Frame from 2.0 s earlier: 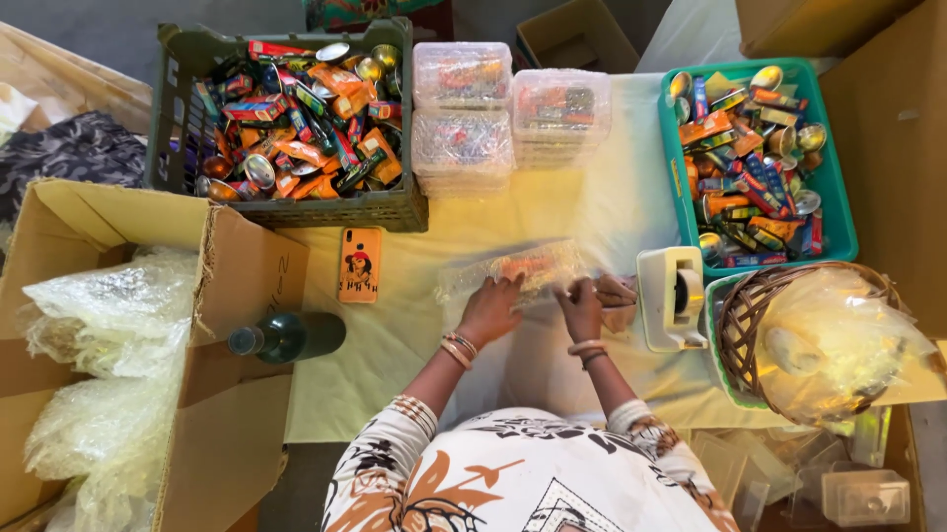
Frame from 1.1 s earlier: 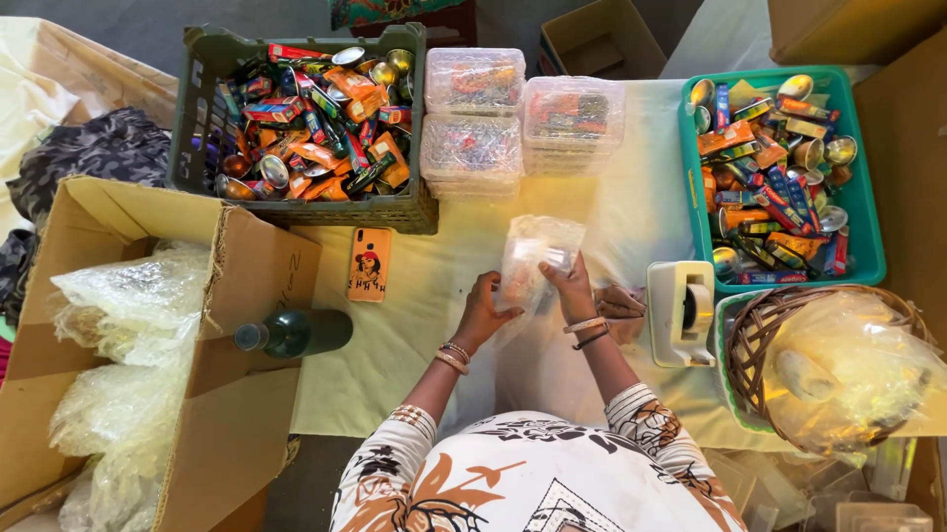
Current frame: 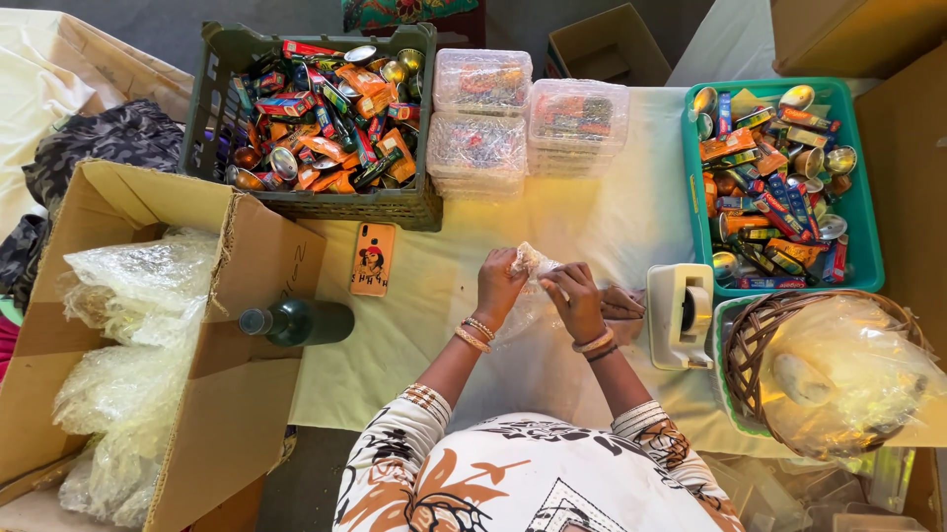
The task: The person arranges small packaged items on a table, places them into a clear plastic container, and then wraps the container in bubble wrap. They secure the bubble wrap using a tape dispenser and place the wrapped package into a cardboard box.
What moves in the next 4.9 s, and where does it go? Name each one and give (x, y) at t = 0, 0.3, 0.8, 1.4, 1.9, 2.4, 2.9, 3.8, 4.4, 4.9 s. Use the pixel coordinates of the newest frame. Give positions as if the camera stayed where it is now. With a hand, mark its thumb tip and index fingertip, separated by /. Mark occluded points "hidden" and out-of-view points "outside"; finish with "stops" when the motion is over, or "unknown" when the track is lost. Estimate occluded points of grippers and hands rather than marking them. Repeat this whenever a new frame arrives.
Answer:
left hand: (528, 267)/(521, 257) (519, 268)/(508, 259) (528, 283)/(531, 273) (531, 289)/(534, 273) (528, 292)/(537, 277) (525, 294)/(534, 285) (538, 295)/(528, 290) (534, 298)/(533, 279) (530, 304)/(531, 270) (535, 304)/(528, 273)
right hand: (540, 283)/(544, 276) (537, 279)/(546, 245) (539, 276)/(530, 253) (549, 284)/(544, 276) (545, 294)/(540, 271) (545, 290)/(543, 280) (545, 294)/(545, 289) (538, 297)/(534, 267) (538, 303)/(534, 272) (539, 286)/(536, 272)

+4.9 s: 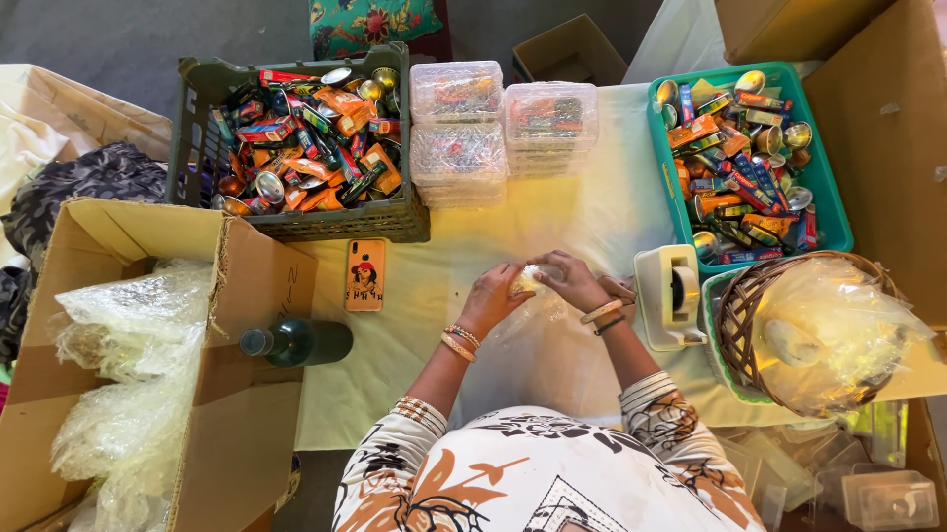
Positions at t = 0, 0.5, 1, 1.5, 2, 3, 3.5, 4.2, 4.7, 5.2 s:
clear plastic container in bubble wrap: (531, 281) (536, 279) (534, 268) (536, 269) (534, 268) (536, 268) (535, 266) (540, 266) (539, 271) (502, 263)
left hand: (533, 294)/(523, 265) (530, 292)/(521, 264) (528, 278)/(517, 253) (529, 278)/(518, 253) (528, 279)/(517, 254) (531, 281)/(520, 256) (528, 281)/(520, 254) (526, 282)/(523, 253) (536, 284)/(526, 258) (484, 266)/(471, 257)
right hand: (535, 276)/(531, 263) (540, 285)/(535, 258) (687, 307)/(689, 298) (690, 321)/(693, 323) (698, 331)/(703, 333) (617, 342)/(623, 340) (534, 278)/(543, 277) (534, 280)/(545, 270) (537, 280)/(556, 248) (571, 281)/(577, 292)

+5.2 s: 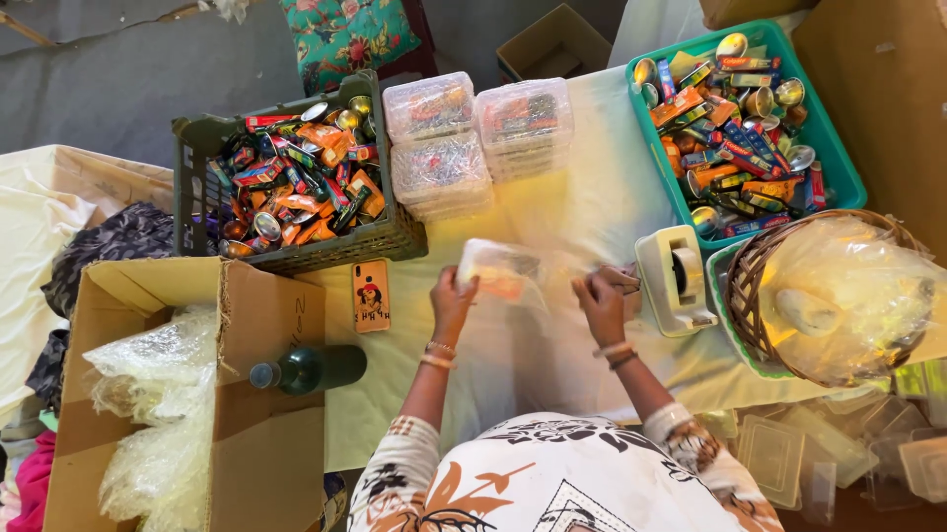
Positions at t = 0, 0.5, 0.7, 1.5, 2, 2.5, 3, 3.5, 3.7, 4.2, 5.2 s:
clear plastic container in bubble wrap: (500, 272) (512, 293) (524, 288) (535, 280) (530, 281) (526, 277) (526, 278) (526, 276) (527, 273) (519, 276) (524, 281)
left hand: (482, 277)/(470, 270) (484, 329)/(479, 305) (495, 331)/(483, 304) (507, 278)/(508, 268) (515, 273)/(502, 268) (532, 295)/(500, 249) (537, 296)/(498, 246) (536, 296)/(493, 244) (534, 292)/(494, 243) (521, 278)/(502, 252) (519, 308)/(525, 291)
right hand: (569, 282)/(578, 292) (540, 298)/(539, 283) (545, 284)/(546, 259) (535, 293)/(536, 264) (531, 290)/(533, 269) (558, 251)/(540, 249) (542, 237)/(545, 232) (555, 233)/(551, 234) (569, 265)/(568, 248) (534, 293)/(531, 285) (536, 294)/(534, 265)

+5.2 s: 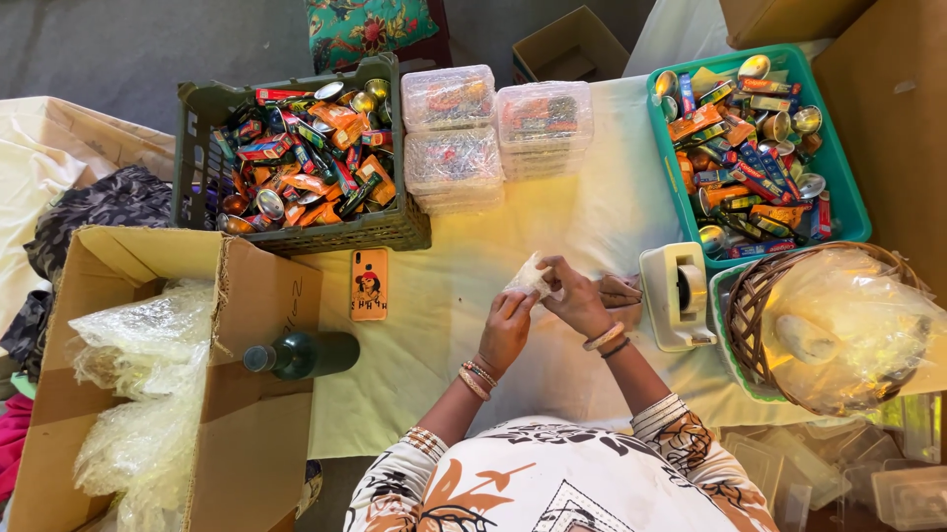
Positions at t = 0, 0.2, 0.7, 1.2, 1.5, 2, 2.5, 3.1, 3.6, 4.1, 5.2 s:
left hand: (524, 309)/(532, 292) (531, 314)/(537, 293) (526, 309)/(534, 296) (528, 305)/(531, 290) (528, 300)/(525, 289) (535, 295)/(527, 271) (537, 299)/(529, 274) (540, 302)/(531, 275) (535, 306)/(529, 279) (532, 302)/(528, 277) (529, 289)/(522, 263)
right hand: (541, 296)/(543, 268) (546, 290)/(545, 259) (542, 298)/(538, 286) (551, 306)/(537, 295) (552, 306)/(537, 297) (550, 309)/(540, 300) (558, 296)/(557, 284) (544, 306)/(541, 276) (542, 305)/(535, 274) (540, 298)/(538, 273) (695, 326)/(700, 315)

